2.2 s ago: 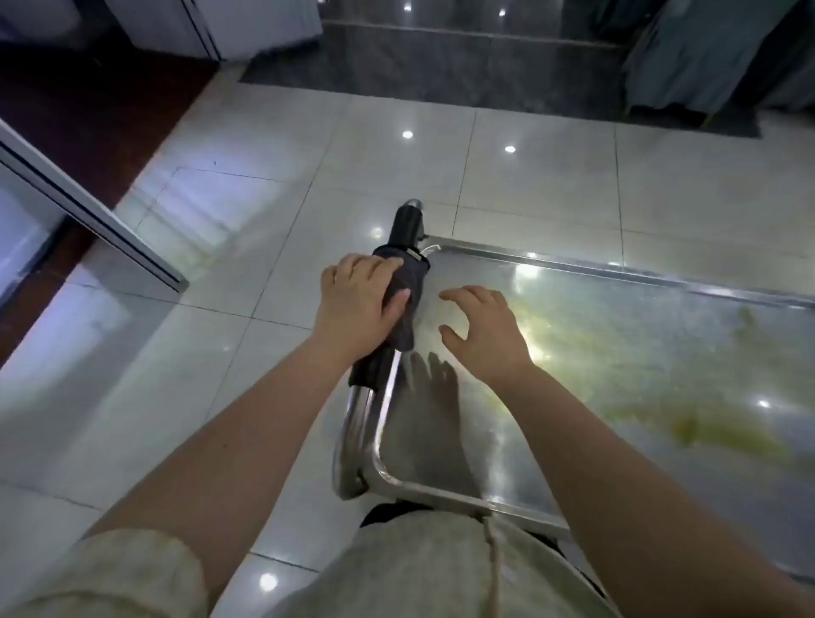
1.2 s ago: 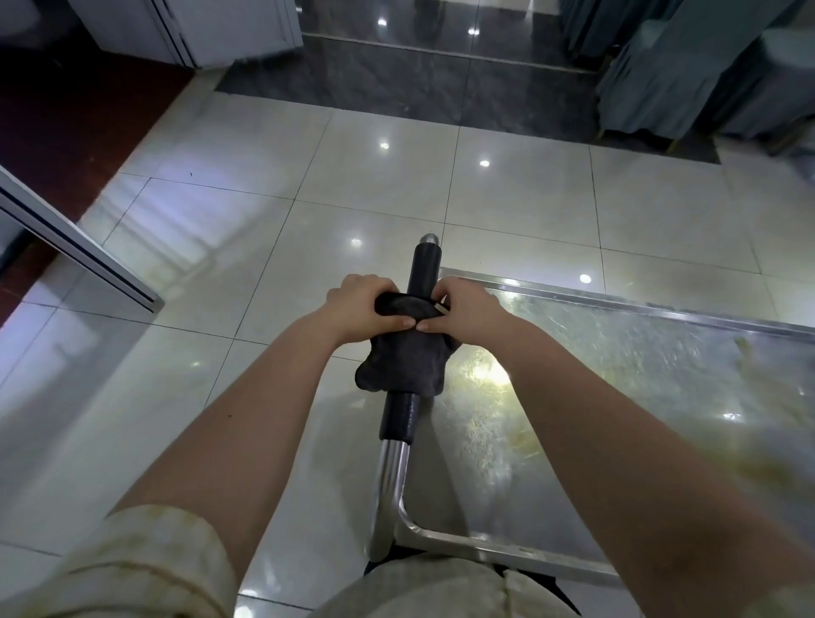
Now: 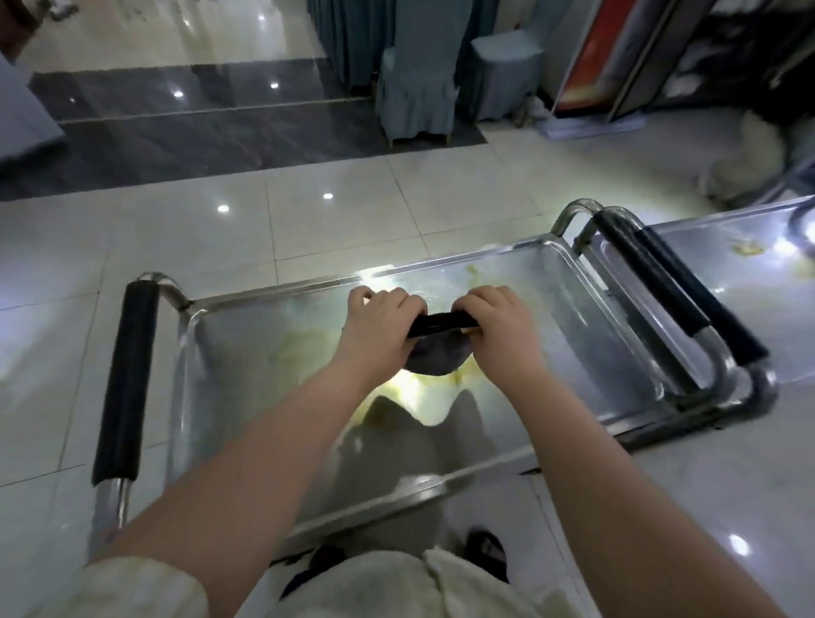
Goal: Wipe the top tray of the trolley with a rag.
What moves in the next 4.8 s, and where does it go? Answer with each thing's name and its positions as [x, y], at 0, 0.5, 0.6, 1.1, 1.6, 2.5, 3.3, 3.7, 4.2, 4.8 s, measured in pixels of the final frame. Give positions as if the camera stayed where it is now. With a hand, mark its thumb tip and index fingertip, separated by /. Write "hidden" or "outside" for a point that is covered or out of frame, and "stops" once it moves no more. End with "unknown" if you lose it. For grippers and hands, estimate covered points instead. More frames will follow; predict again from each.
dark grey rag: [441, 342] [634, 404] [642, 403] [610, 377] [605, 375] [574, 372] [573, 364] [512, 285] [551, 265] [528, 271]
left hand: [415, 320]/[418, 315] [610, 395]/[615, 385] [615, 387]/[619, 377] [534, 380]/[524, 352] [501, 364]/[487, 339] [497, 363]/[487, 338] [482, 336]/[472, 313] [476, 328]/[463, 307] [477, 327]/[459, 307] [464, 332]/[443, 311]
right hand: [479, 334]/[460, 320] [664, 371]/[636, 361] [663, 360]/[637, 353] [587, 402]/[580, 365] [579, 400]/[576, 365] [546, 398]/[538, 358] [546, 384]/[539, 349] [483, 293]/[484, 266] [523, 269]/[526, 247] [503, 280]/[502, 256]

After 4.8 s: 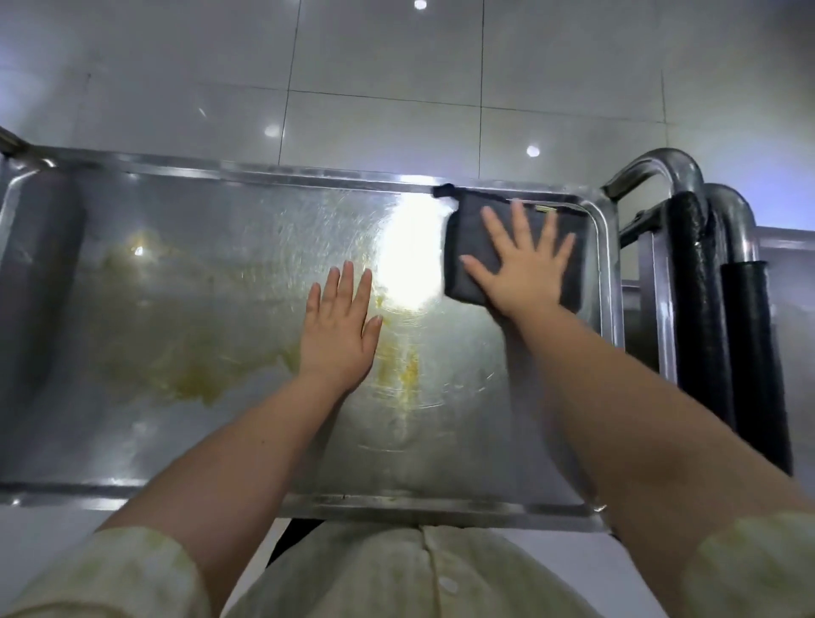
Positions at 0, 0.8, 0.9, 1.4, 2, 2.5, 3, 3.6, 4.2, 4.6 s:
dark grey rag: [516, 251] [565, 316] [525, 328] [577, 354] [567, 384] [457, 406] [390, 436] [448, 454] [515, 453] [460, 424]
left hand: [373, 314]/[360, 272] [365, 314]/[363, 275] [364, 314]/[363, 275] [362, 315]/[363, 277] [324, 333]/[325, 294] [322, 334]/[325, 295] [335, 352]/[326, 298] [338, 351]/[325, 299] [335, 350]/[325, 299] [257, 323]/[256, 282]
right hand: [466, 255]/[492, 210] [522, 309]/[559, 272] [468, 323]/[503, 281] [529, 348]/[564, 306] [517, 380]/[548, 333] [409, 414]/[433, 361] [335, 462]/[355, 399] [389, 468]/[418, 410] [457, 449]/[493, 400] [413, 421]/[451, 374]

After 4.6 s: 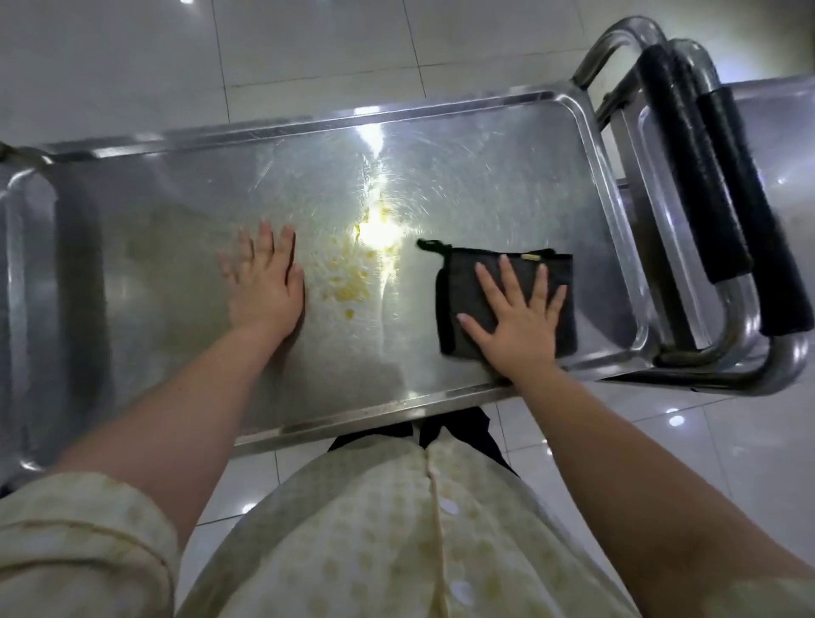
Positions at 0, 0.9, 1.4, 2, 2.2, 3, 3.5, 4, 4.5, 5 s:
dark grey rag: [506, 303] [509, 249] [342, 258] [318, 237] [349, 223] [359, 176] [313, 166] [473, 155] [359, 208] [431, 238]
left hand: [295, 266]/[283, 229] [260, 278]/[246, 242] [258, 280]/[246, 246] [254, 281]/[243, 247] [253, 281]/[240, 242] [238, 243]/[230, 208] [237, 243]/[227, 207] [238, 241]/[227, 206] [239, 243]/[229, 208] [246, 288]/[230, 248]
right hand: [464, 313]/[485, 265] [462, 253]/[490, 213] [303, 284]/[307, 233] [274, 263]/[280, 213] [307, 241]/[314, 194] [316, 190]/[327, 149] [263, 179]/[278, 137] [429, 153]/[459, 128] [318, 222]/[328, 178] [385, 242]/[409, 200]

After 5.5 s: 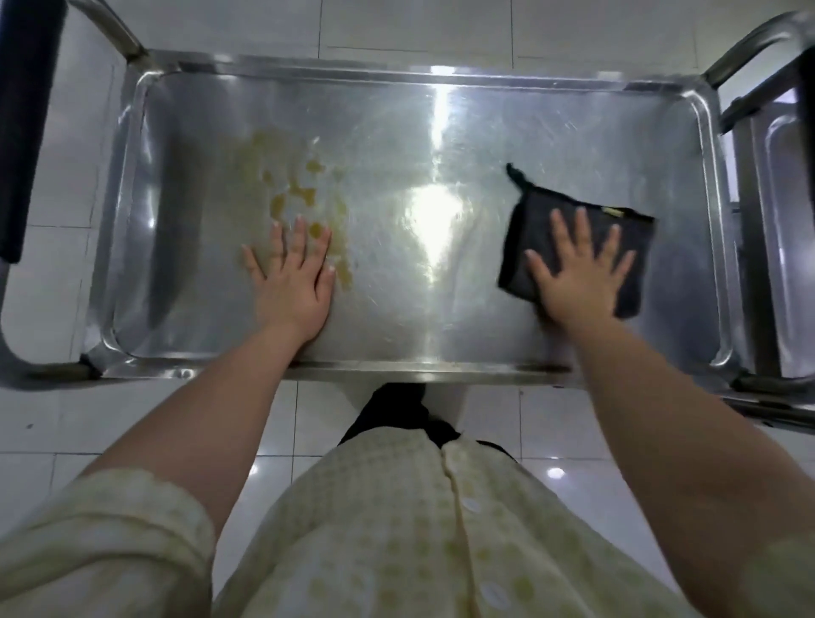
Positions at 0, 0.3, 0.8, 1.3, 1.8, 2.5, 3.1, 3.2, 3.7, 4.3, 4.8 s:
dark grey rag: [576, 251] [555, 307] [577, 317] [426, 312] [511, 293] [272, 268] [179, 262] [220, 268] [258, 292] [367, 310] [336, 318]
left hand: [327, 266]/[318, 226] [327, 266]/[318, 228] [327, 265]/[321, 228] [327, 264]/[319, 227] [261, 252]/[266, 214] [320, 270]/[298, 216] [247, 251]/[216, 209] [289, 265]/[259, 218] [315, 292]/[286, 245] [423, 320]/[399, 268] [402, 324]/[364, 270]
right hand: [529, 253]/[556, 215] [504, 316]/[527, 267] [530, 326]/[553, 277] [372, 326]/[394, 276] [458, 279]/[500, 249] [377, 257]/[395, 216] [399, 265]/[414, 223] [408, 267]/[424, 227] [447, 273]/[458, 233] stops

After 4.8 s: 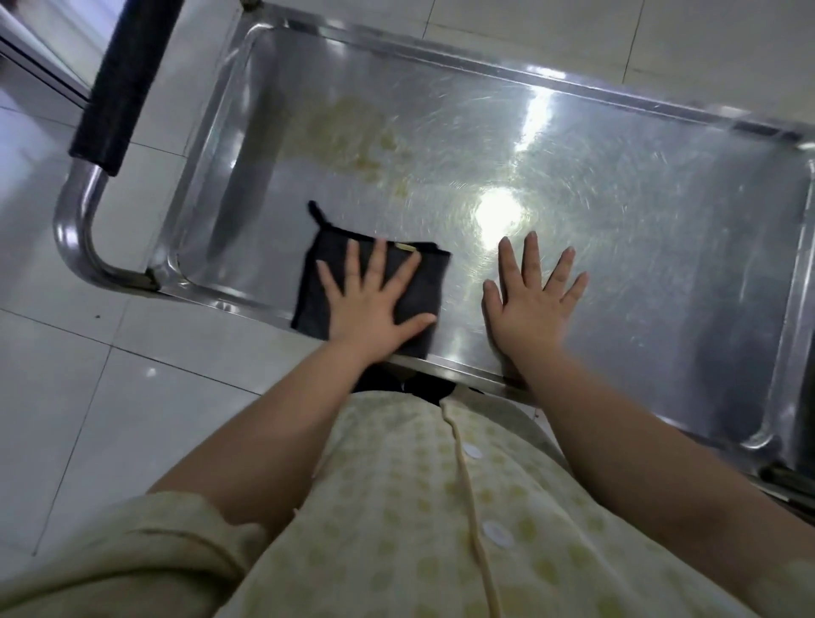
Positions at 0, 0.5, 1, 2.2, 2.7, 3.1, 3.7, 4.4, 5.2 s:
dark grey rag: [372, 292] [235, 264] [319, 262] [381, 166] [274, 129] [279, 82] [350, 76] [408, 83] [319, 84]
left hand: [431, 314]/[410, 253] [292, 268]/[266, 218] [372, 280]/[358, 222] [433, 188]/[427, 134] [329, 137]/[310, 88] [333, 91]/[315, 43] [405, 89]/[388, 43] [465, 91]/[446, 41] [370, 99]/[358, 48]
right hand: [493, 282]/[511, 243] [491, 279]/[507, 241] [408, 271]/[425, 230] [432, 236]/[464, 198] [447, 175]/[476, 140] [452, 177]/[481, 145] [452, 179]/[494, 149] [498, 190]/[540, 157] [497, 192]/[553, 161]

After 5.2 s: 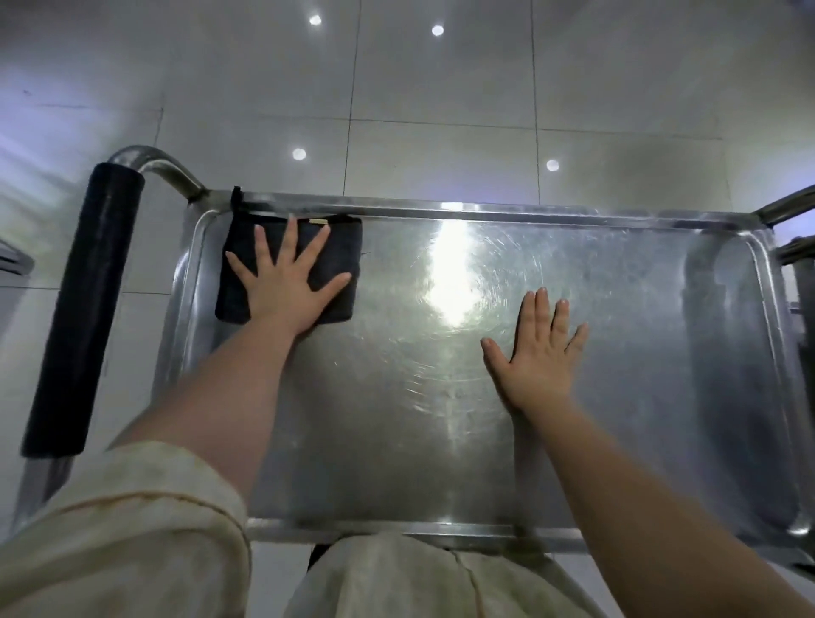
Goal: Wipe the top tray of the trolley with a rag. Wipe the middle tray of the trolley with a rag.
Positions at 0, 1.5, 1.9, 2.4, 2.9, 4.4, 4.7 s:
dark grey rag: [289, 269] [378, 443] [451, 428] [462, 414] [512, 590] [547, 507] [548, 458]
left hand: [345, 272]/[321, 225] [439, 437]/[396, 388] [482, 447]/[469, 412] [399, 421]/[410, 405] [352, 598]/[373, 544] [511, 488]/[506, 471] [512, 474]/[516, 462]
right hand: [493, 336]/[536, 295] [461, 355]/[456, 318] [515, 466]/[511, 434] [521, 412]/[515, 400] [730, 585]/[714, 541] [591, 512]/[591, 491] [586, 485]/[584, 470]

